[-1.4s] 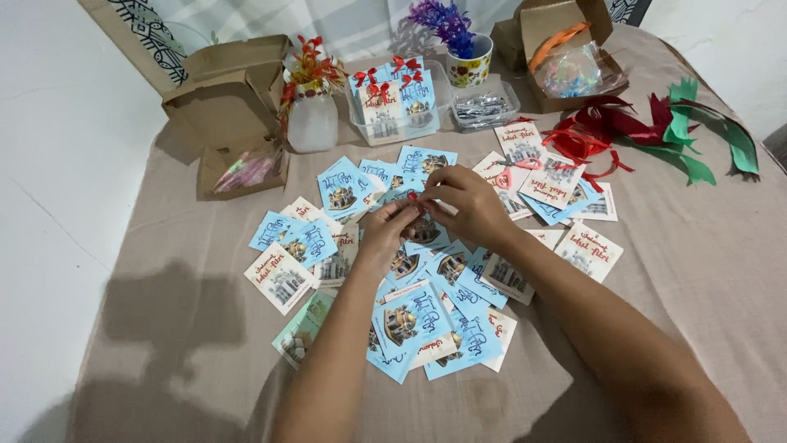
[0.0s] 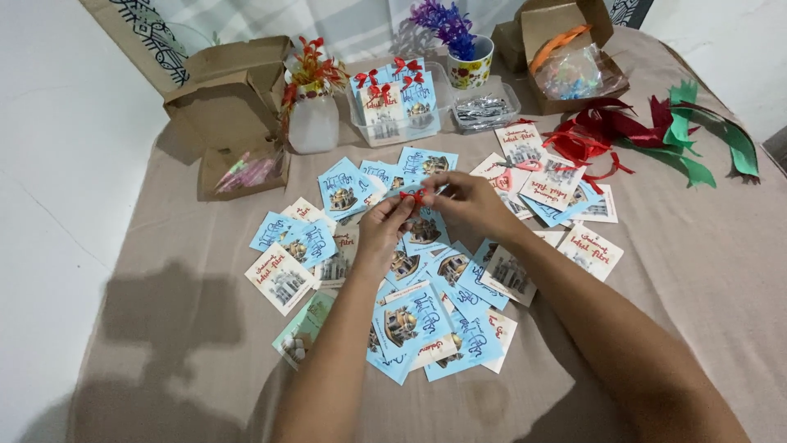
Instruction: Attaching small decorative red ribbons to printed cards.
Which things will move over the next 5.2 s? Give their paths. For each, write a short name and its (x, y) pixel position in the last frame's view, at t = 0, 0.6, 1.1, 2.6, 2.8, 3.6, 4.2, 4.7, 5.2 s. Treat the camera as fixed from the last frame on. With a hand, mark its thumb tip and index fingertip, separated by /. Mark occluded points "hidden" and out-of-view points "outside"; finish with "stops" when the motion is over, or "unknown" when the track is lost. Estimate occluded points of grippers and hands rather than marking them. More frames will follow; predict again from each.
small red ribbon bow: (413, 196) (417, 196) (416, 194) (385, 184) (379, 183) (395, 186) (394, 185) (398, 189) (400, 190)
left hand: (410, 198)/(414, 201) (413, 200)/(418, 203) (412, 199)/(417, 201) (384, 185)/(387, 191) (376, 186)/(380, 190) (392, 190)/(394, 191) (390, 193)/(392, 190) (395, 192)/(397, 194) (396, 194)/(398, 195)
right hand: (429, 204)/(424, 188) (429, 209)/(426, 200) (426, 207)/(423, 196) (489, 142)/(486, 132) (517, 136)/(513, 125) (532, 127)/(532, 117) (488, 93)/(488, 95) (474, 99)/(489, 97) (485, 63)/(484, 57)

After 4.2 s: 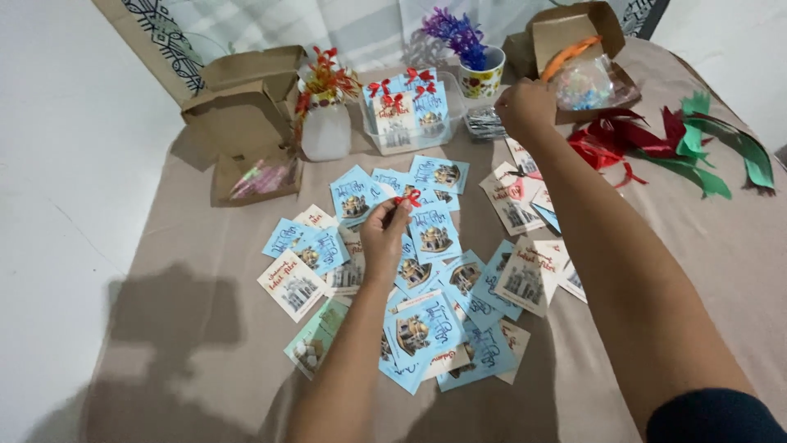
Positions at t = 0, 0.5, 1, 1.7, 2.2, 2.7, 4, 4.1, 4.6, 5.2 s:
small red ribbon bow: (409, 198) (413, 202) (416, 203) (423, 203) (426, 202) (428, 204) (430, 208) (430, 208) (430, 209) (421, 208)
silver twist tie: hidden hidden (499, 86) (435, 193) (430, 213) (430, 215) hidden hidden hidden hidden
left hand: (405, 205)/(407, 203) (410, 204)/(412, 207) (412, 207)/(414, 207) (419, 207)/(423, 210) (422, 206)/(424, 209) (424, 208)/(425, 216) (429, 212)/(431, 216) (430, 213)/(430, 216) (428, 216)/(429, 217) (421, 215)/(423, 214)
right hand: (504, 108)/(504, 109) (489, 113)/(504, 111) (502, 78)/(501, 72) (439, 198)/(438, 193) (429, 219)/(428, 210) (435, 218)/(434, 214) (435, 215)/(432, 213) (434, 215)/(433, 214) (436, 219)/(432, 214) (432, 214)/(426, 208)

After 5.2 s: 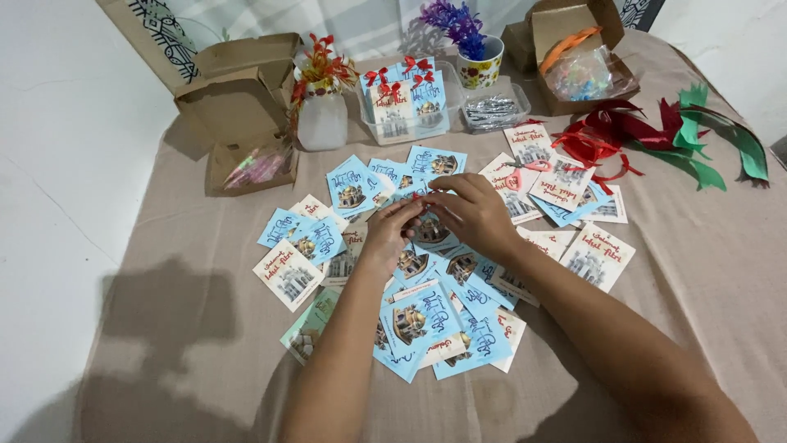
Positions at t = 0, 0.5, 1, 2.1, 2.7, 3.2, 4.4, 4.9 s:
small red ribbon bow: (419, 197) (426, 197) (429, 195) (428, 202) (421, 201) (422, 199) (429, 209) (430, 200)
silver twist tie: hidden (437, 206) hidden (436, 221) (434, 222) (430, 220) (439, 201) (433, 189)
right hand: (431, 202)/(425, 196) (432, 206)/(427, 181) (436, 203)/(433, 196) (439, 204)/(432, 195) (436, 207)/(428, 198) (435, 203)/(432, 196) (446, 210)/(442, 213) (446, 190)/(435, 200)

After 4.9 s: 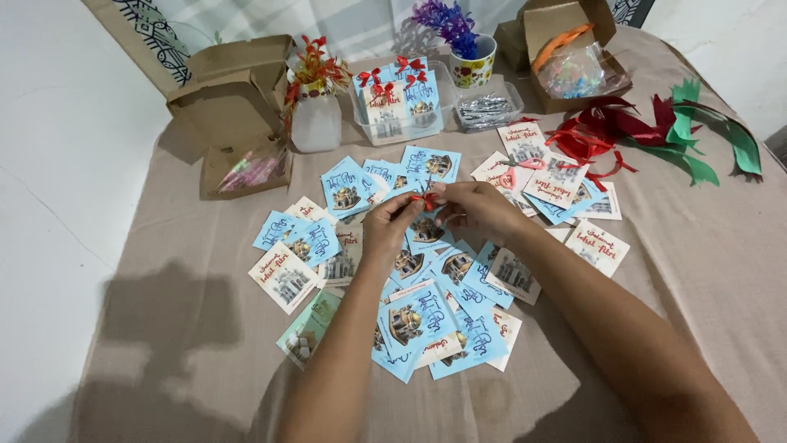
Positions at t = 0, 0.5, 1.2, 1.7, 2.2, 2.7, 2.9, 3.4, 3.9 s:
silver twist tie: (428, 188) (433, 185) (441, 196) (447, 204) (446, 205) (442, 203) (443, 204) (446, 206) (434, 200)
left hand: (420, 201)/(420, 196) (422, 202)/(423, 198) (421, 200)/(425, 198) (416, 201)/(422, 202) (423, 202)/(425, 199) (423, 205)/(423, 200) (423, 206)/(427, 203) (422, 208)/(425, 214) (418, 210)/(423, 214)
right hand: (441, 189)/(430, 199) (432, 201)/(433, 197) (432, 203)/(431, 193) (432, 199)/(426, 191) (431, 198)/(428, 193) (435, 201)/(432, 199) (436, 212)/(436, 214) (432, 204)/(426, 200) (440, 203)/(430, 204)

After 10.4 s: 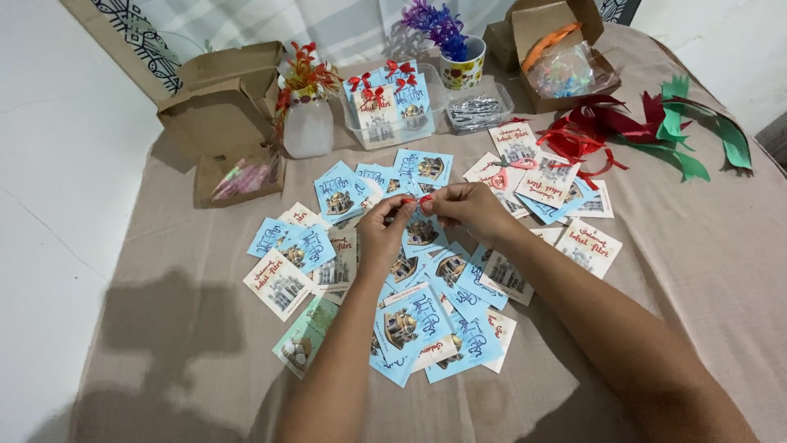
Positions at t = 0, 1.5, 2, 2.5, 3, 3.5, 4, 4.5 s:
left hand: (412, 202)/(412, 200) (416, 203)/(421, 211) (425, 211)/(425, 211) (428, 210)/(425, 211) (431, 212)/(430, 213) (426, 211)/(426, 211) (424, 214)/(424, 213) (414, 202)/(408, 204)
right hand: (428, 206)/(427, 207) (433, 199)/(427, 193) (436, 203)/(431, 204) (434, 197)/(432, 197) (433, 197)/(432, 205) (437, 192)/(429, 165) (432, 209)/(425, 200) (435, 198)/(433, 190)

